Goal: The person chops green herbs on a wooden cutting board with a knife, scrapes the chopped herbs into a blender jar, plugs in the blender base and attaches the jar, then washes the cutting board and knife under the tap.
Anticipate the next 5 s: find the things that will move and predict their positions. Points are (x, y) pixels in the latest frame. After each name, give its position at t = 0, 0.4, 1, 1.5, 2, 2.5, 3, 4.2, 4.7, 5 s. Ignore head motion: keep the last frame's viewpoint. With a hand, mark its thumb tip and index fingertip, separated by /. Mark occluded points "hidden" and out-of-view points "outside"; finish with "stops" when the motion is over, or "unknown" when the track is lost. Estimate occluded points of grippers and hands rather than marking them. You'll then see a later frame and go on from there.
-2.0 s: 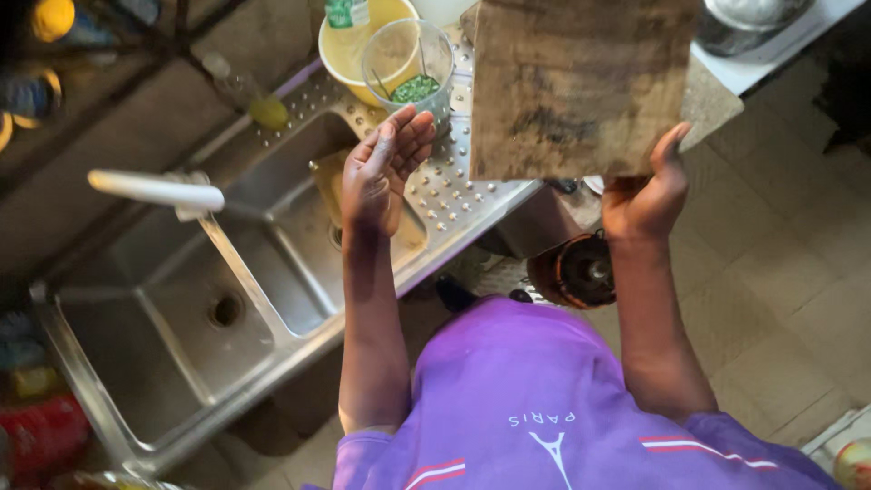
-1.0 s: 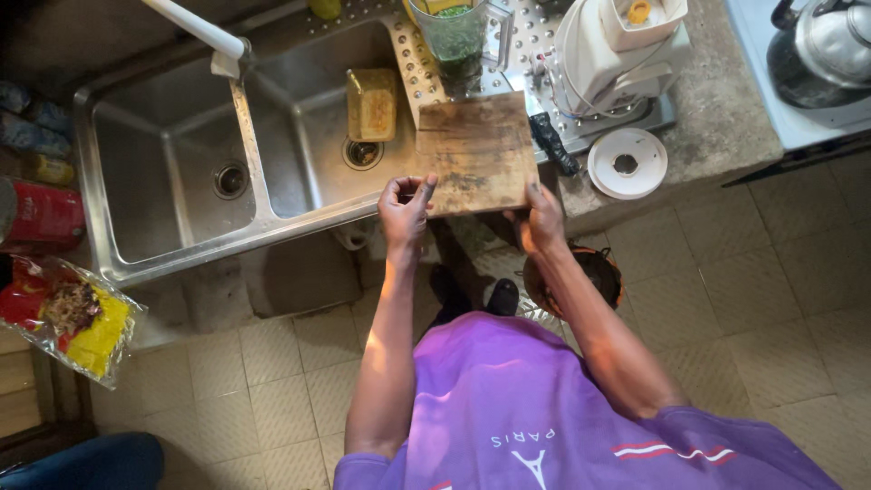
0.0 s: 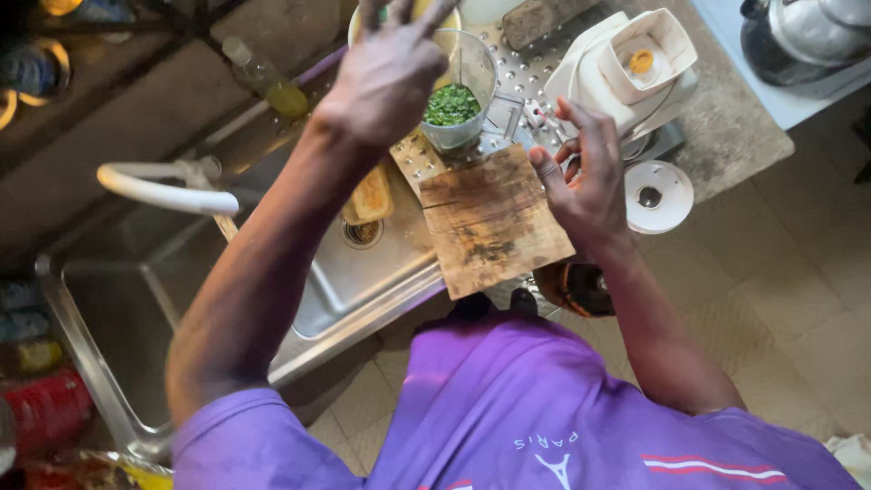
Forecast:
white power cord with plug: (536, 117) (536, 117) (536, 117) (536, 117) (594, 152) (621, 148) (628, 154) (685, 130) (751, 69) (733, 73)
left hand: (414, 77)/(420, 90) (451, 59)/(447, 53) (574, 153)/(582, 142) (554, 157)/(593, 112) (579, 145)/(600, 119) (630, 160)/(637, 131) (635, 140)/(622, 146) (685, 156)/(703, 122) (638, 152)/(616, 142) (659, 125)/(647, 62)
right hand: (532, 153)/(562, 101) (547, 121)/(576, 81) (651, 141)/(654, 132) (708, 129)/(701, 123) (669, 159)/(674, 148) (716, 142)/(717, 132) (711, 164)/(710, 159) (811, 93)/(775, 96) outside/(870, 18) outside

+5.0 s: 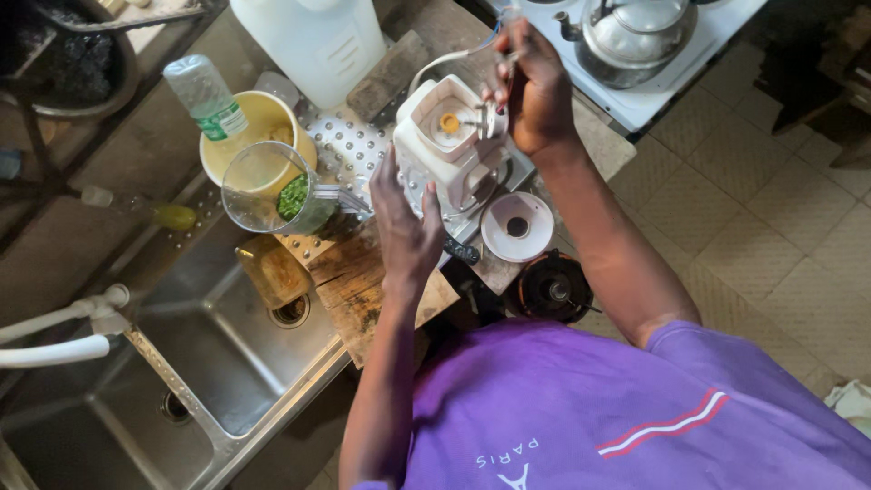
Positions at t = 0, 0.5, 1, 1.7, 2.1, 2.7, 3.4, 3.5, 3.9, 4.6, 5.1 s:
clear blender jar with chopped herbs: (276, 191) (276, 191) (276, 191) (276, 191) (276, 191) (276, 191) (276, 191) (276, 191) (276, 191) (255, 206) (255, 184)
white power cord with plug: (490, 120) (515, 169) (574, 158) (524, 143) (590, 140) (550, 114) (561, 129) (562, 128) (550, 139) stops
left hand: (428, 187)/(386, 145) (411, 143)/(406, 129) (415, 171)/(410, 170) (656, 153)/(697, 138) (587, 133)/(616, 112) (516, 144)/(526, 98) (570, 176)/(587, 167) (566, 177)/(586, 167) (483, 205)/(495, 174) (286, 316)/(279, 300) (278, 252)/(161, 230)
right hand: (529, 25)/(503, 46) (534, 115)/(519, 129) (646, 69)/(609, 94) (542, 157)/(527, 127) (581, 118)/(576, 126) (545, 111)/(556, 103) (585, 168)/(603, 134) (588, 163)/(602, 130) (518, 162)/(515, 140) (302, 192)/(314, 210) (318, 155)/(330, 191)

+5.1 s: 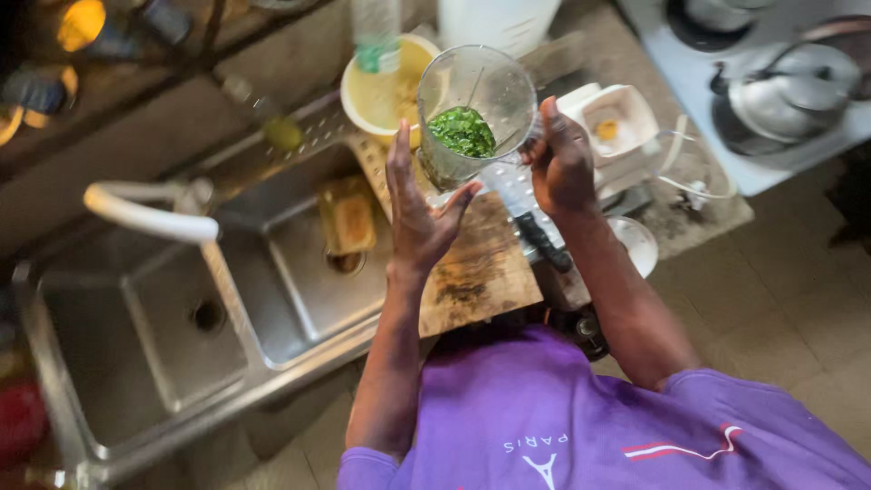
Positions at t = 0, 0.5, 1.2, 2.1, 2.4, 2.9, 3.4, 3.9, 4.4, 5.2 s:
clear blender jar with chopped herbs: (471, 116) (736, 41) (758, 16) (760, 24) (761, 24) (676, 76) stops
round white blender lid: (633, 248) (633, 248) (633, 248) (633, 248) (633, 248) (633, 248) (618, 240) (670, 268) (636, 253) (476, 267)
left hand: (481, 186)/(403, 125) (704, 127)/outside (754, 93)/outside (734, 120)/(699, 22) (728, 112)/(695, 25) (671, 220)/(659, 214) (638, 300)/(625, 301) (664, 319)/(643, 228) (667, 306)/(602, 210) (516, 318)/(417, 249)
right hand: (559, 105)/(545, 145) outside/(842, 85) outside outside/(855, 58) outside/(845, 56) (714, 220)/(721, 216) (640, 260)/(643, 266) (690, 285)/(694, 284) (670, 264)/(661, 253) (500, 251)/(467, 248)

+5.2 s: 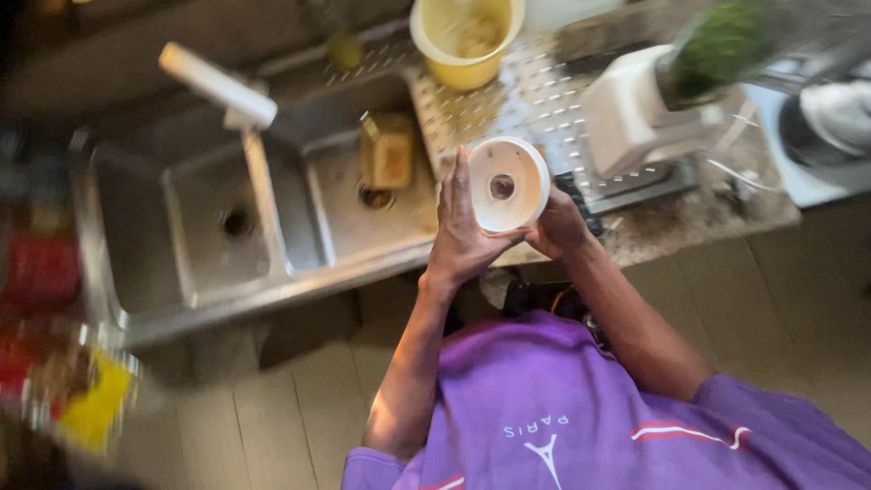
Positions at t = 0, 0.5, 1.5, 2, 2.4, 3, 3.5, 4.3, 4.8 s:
round white blender lid: (505, 185) outside (569, 117) (306, 244) (245, 246) (222, 243) (240, 234) (351, 144) (352, 127)
left hand: (533, 235)/(456, 146) (806, 70)/outside (530, 160)/(497, 114) (273, 267)/(275, 254) (217, 266)/(225, 256) (195, 263)/(206, 254) (218, 250)/(224, 241) (316, 119)/(342, 116) (339, 142)/(341, 151)
right hand: (530, 179)/(499, 173) outside (597, 108)/(559, 101) (324, 208)/(317, 210) (256, 134)/(277, 145) (251, 128)/(282, 123) (286, 133)/(305, 136) (369, 158)/(373, 138) (367, 147)/(373, 133)

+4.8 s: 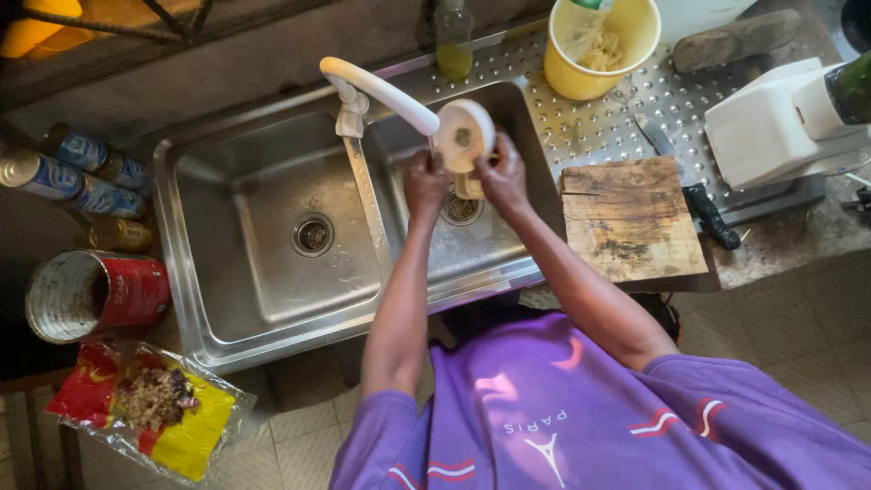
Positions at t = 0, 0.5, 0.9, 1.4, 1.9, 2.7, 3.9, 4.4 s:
round white blender lid: (463, 136) (433, 183) (468, 155) (445, 159) (455, 175) (442, 175) (455, 169) (472, 176)
left hand: (441, 150)/(438, 158) (412, 174)/(420, 166) (444, 167)/(442, 146) (400, 198)/(422, 185) (356, 130)/(354, 133) (358, 135)/(329, 125) (348, 155)/(351, 145) (400, 236)/(382, 192)
right hand: (474, 157)/(479, 142) (442, 170)/(446, 152) (476, 158)/(476, 145) (452, 162)/(453, 148) (462, 178)/(465, 166) (461, 172)/(453, 167) (459, 176)/(471, 160) (474, 191)/(485, 172)

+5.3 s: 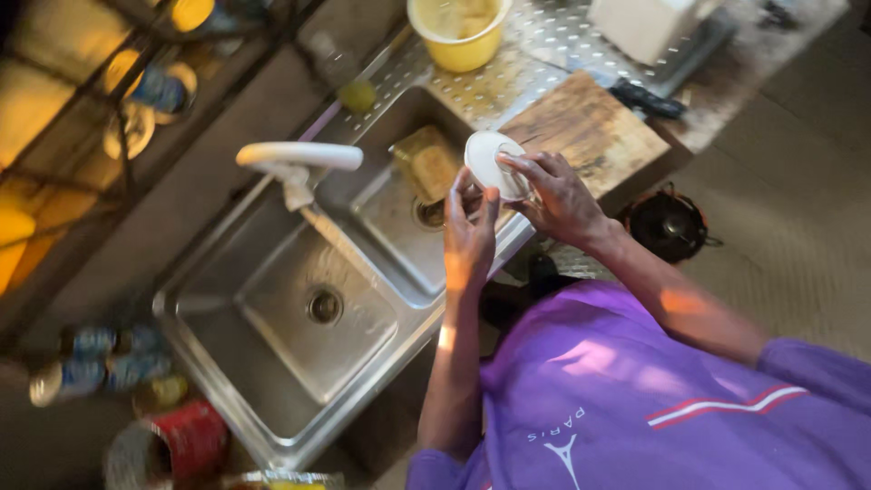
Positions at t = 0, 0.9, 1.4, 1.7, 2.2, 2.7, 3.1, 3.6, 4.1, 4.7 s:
white blender base: (646, 24) (646, 24) (646, 24) (646, 24) (696, 45) (679, 64) (668, 66) (687, 67) (679, 107) (823, 178)
round white blender lid: (495, 166) (763, 29) outside outside outside outside outside outside outside outside
white power cord with plug: hidden (785, 29) (785, 29) (785, 29) (785, 29) (785, 29) (780, 41) (746, 50) (787, 60) outside
left hand: (497, 189)/(466, 167) (692, 64)/(678, 32) outside outside outside outside outside outside outside outside
right hand: (509, 206)/(503, 154) (764, 54)/outside outside outside outside outside (853, 39)/outside (818, 39)/outside (866, 42)/(870, 18) outside

